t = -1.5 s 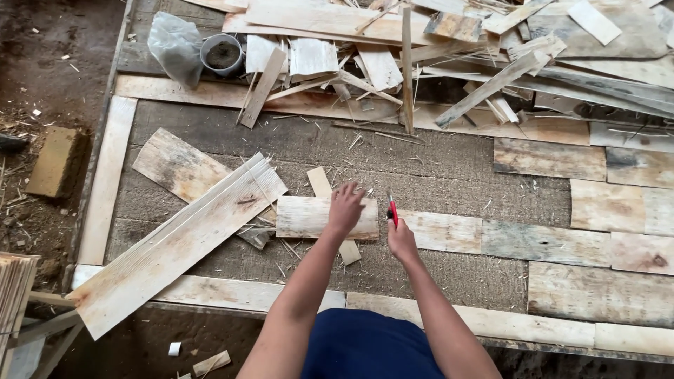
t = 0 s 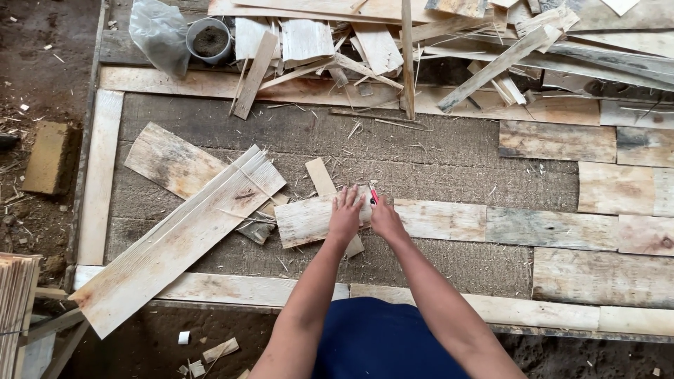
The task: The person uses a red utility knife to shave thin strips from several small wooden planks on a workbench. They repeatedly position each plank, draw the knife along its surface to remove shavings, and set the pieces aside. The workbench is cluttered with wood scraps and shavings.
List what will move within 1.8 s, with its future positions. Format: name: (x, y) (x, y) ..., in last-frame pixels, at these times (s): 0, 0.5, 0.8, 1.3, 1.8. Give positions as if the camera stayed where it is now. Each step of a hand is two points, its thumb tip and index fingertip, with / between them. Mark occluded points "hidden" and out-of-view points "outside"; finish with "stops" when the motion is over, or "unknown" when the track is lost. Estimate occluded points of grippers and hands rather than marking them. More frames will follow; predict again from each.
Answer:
right hand: (369, 209)/(373, 211) (368, 211)/(376, 214) (370, 211)/(378, 214) (370, 217)/(376, 220) (374, 225)/(379, 226)

